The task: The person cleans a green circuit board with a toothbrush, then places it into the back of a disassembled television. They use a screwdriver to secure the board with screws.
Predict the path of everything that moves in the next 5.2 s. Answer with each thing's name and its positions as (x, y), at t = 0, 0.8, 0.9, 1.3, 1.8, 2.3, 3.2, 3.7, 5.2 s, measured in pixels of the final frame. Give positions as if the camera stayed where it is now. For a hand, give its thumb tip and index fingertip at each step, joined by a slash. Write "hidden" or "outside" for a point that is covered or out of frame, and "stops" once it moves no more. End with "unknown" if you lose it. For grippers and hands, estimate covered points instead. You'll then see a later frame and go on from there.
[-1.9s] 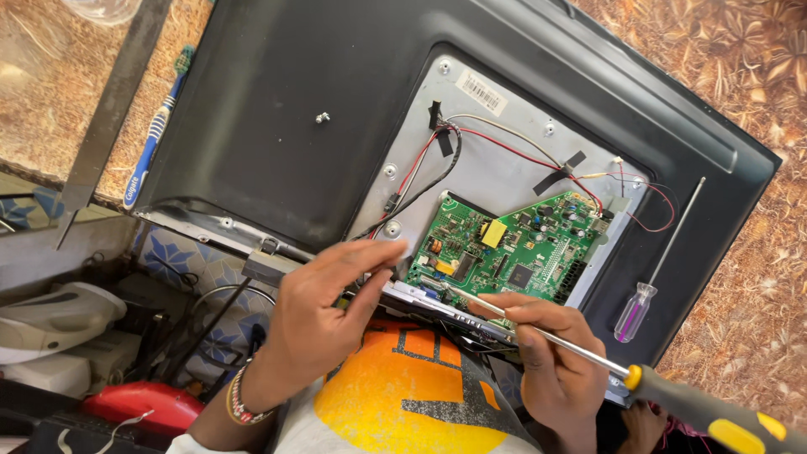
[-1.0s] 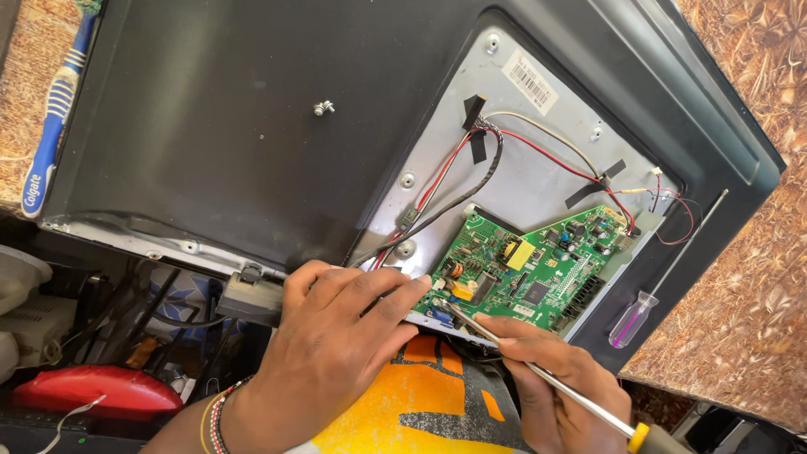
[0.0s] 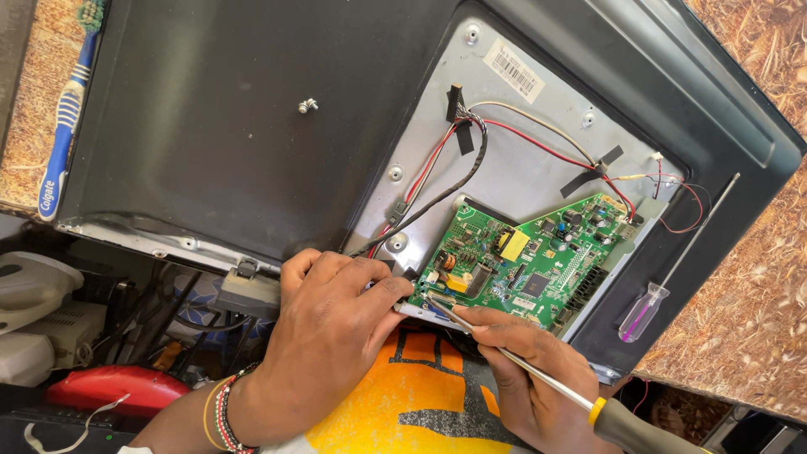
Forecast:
black and yellow screwdriver: (598, 411) (750, 422) (768, 439) (727, 346) (681, 356) (698, 376) (769, 408) (628, 303) (631, 359)
small silver screw: (431, 300) (541, 273) (556, 280) (583, 254) (533, 277) (545, 299) (584, 279) (478, 227) hidden
left hand: (398, 311)/(407, 289) (462, 318)/(433, 259) (478, 320)/(441, 274) (459, 226)/(435, 238) (459, 225)/(443, 232) (455, 224)/(446, 231) (459, 228)/(461, 226) (454, 227)/(451, 232) (636, 381)/(643, 333)
right hand: (493, 347)/(478, 331) (626, 342)/(611, 319) (645, 356)/(627, 327) (664, 314)/(635, 274) (617, 320)/(594, 303) (629, 343)/(607, 328) (663, 342)/(636, 309) (539, 270)/(519, 255) outside

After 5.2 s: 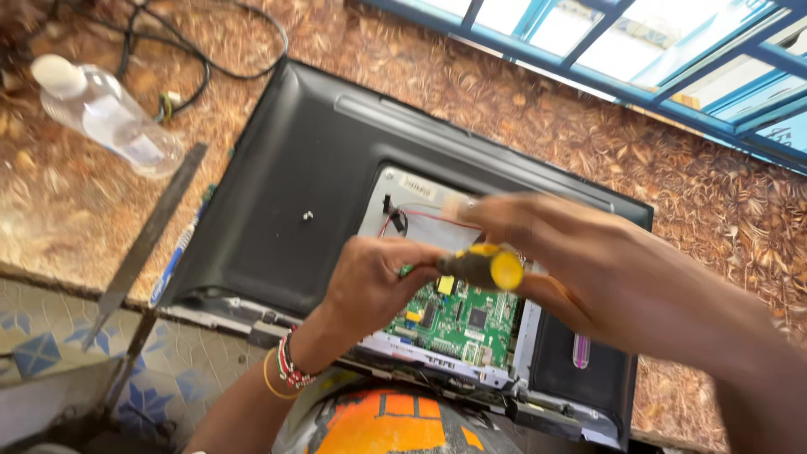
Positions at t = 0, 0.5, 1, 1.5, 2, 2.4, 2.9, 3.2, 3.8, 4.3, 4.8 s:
black and yellow screwdriver: (446, 265) (451, 245) (443, 253) (486, 234) (481, 241) (444, 265) (455, 267) (512, 304) (656, 397) (661, 376) (651, 435)
left hand: (445, 268)/(453, 257) (426, 263)/(395, 285) (440, 265)/(437, 267) (429, 264)/(446, 258) (428, 265)/(450, 254) (413, 274)/(457, 246) (420, 268)/(434, 243) (264, 219)/(283, 199) (304, 226)/(314, 216) (346, 306)/(357, 307) (396, 337)/(399, 348)
right hand: (510, 304)/(459, 221) (500, 282)/(445, 266) (453, 296)/(530, 266) (451, 271)/(553, 259) (510, 280)/(475, 248) (533, 286)/(466, 261) (484, 300)/(488, 246) unknown

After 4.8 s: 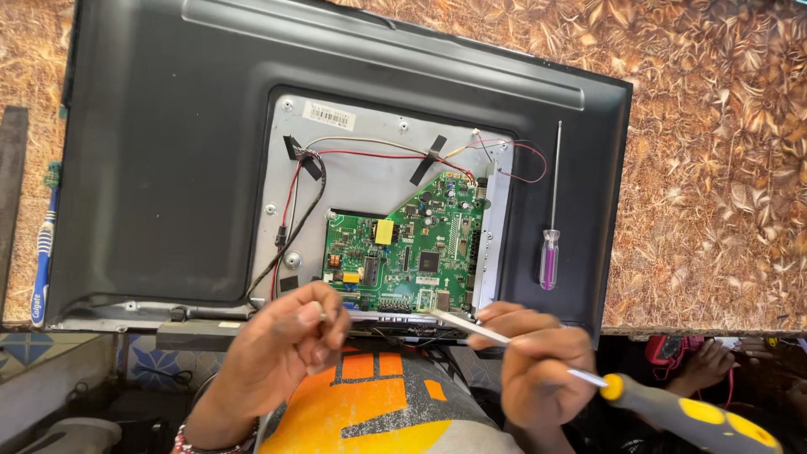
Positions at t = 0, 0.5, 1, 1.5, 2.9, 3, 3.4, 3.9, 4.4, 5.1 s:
black and yellow screwdriver: (612, 387) (564, 402) (566, 387) (568, 353) (555, 167) (556, 165) (547, 179) (557, 164) (548, 182) (567, 205)
small silver screw: hidden (389, 320) (389, 316) (391, 314) (473, 200) (473, 199) (474, 198) (476, 200) hidden hidden
left hand: (319, 313)/(328, 321) (381, 324)/(385, 315) (381, 319)/(388, 311) (389, 326)/(392, 310) (351, 326)/(370, 346) (348, 325)/(369, 344) (352, 323)/(371, 343) (336, 331)/(357, 351) (545, 230)/(541, 179) (565, 211)/(525, 210)
right hand: (561, 368)/(524, 346) (507, 390)/(472, 355) (507, 375)/(472, 344) (500, 340)/(476, 327) (520, 189)/(509, 195) (519, 188)/(510, 198) (502, 192)/(509, 193) (503, 173)/(528, 187) (506, 188)/(520, 202) (726, 223)/(649, 181)

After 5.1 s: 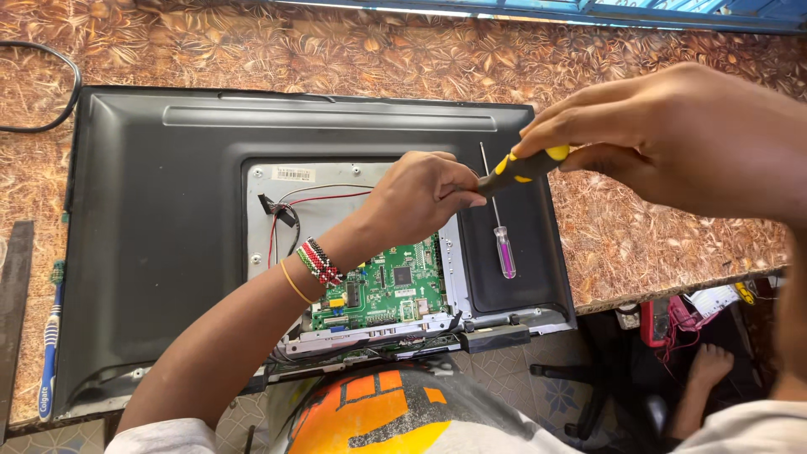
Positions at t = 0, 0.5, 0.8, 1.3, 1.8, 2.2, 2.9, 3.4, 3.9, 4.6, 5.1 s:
black and yellow screwdriver: (482, 187) (462, 188) (470, 186) (470, 188) (463, 195) (463, 194) (469, 188) (476, 192) (467, 190) hidden hidden
left hand: (487, 196)/(461, 205) (465, 197)/(462, 211) (475, 198)/(430, 210) (469, 201)/(452, 217) (464, 210)/(436, 225) (457, 208)/(463, 217) (448, 204)/(459, 215) (451, 209)/(459, 221) (422, 254)/(440, 274) (182, 393)/(197, 393) (237, 383)/(258, 376)
right hand: (571, 164)/(516, 150) (506, 191)/(470, 139) (489, 149)/(568, 141) (500, 197)/(504, 135) (544, 186)/(489, 159) (562, 169)/(494, 161) (479, 179)/(533, 145) (533, 190)/(500, 160) (511, 199)/(496, 153) unknown

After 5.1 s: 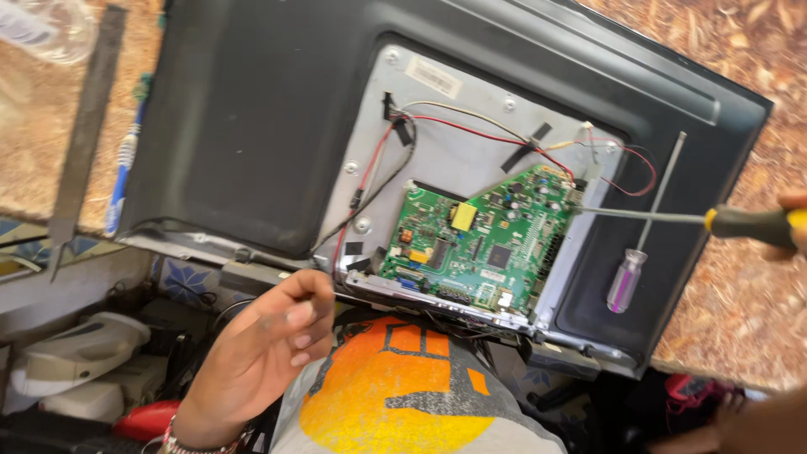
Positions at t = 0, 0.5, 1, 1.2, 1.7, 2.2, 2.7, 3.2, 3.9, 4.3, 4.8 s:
black and yellow screwdriver: hidden (697, 248) (757, 219) (744, 216) (617, 435) (597, 425) (591, 403) (605, 343) (498, 337) (456, 333) (447, 332)
small silver screw: hidden hidden hidden hidden hidden (419, 305) (415, 293) (420, 285) (378, 266) (359, 258) (356, 256)
left hand: (307, 308)/(327, 304) (319, 319)/(327, 309) (416, 306)/(436, 290) (409, 307)/(433, 295) (408, 295)/(433, 266) (407, 299)/(430, 267) (405, 298)/(433, 260) (373, 315)/(401, 259) (363, 269)/(362, 265) (355, 266)/(358, 267) (352, 267)/(358, 267)

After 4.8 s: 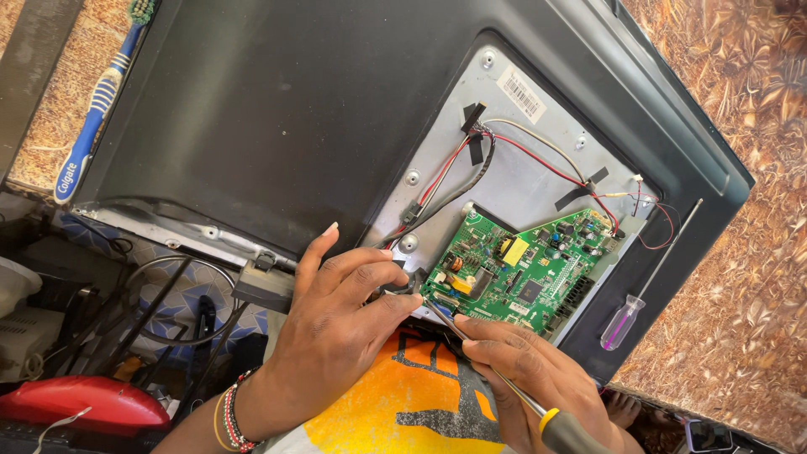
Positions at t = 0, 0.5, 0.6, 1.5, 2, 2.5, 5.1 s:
black and yellow screwdriver: (551, 422) (553, 415) (551, 418) (551, 397) (519, 364) outside (511, 365)
left hand: (404, 302)/(414, 306) (405, 301)/(413, 304) (404, 300)/(414, 303) (417, 333)/(437, 317) (547, 428)/(539, 410) (537, 422)/(534, 402) (487, 364)/(525, 353)
right hand: (490, 368)/(464, 352) (492, 361)/(466, 347) (491, 364)/(465, 347) (470, 328)/(510, 356) (463, 332)/(478, 332) outside unknown

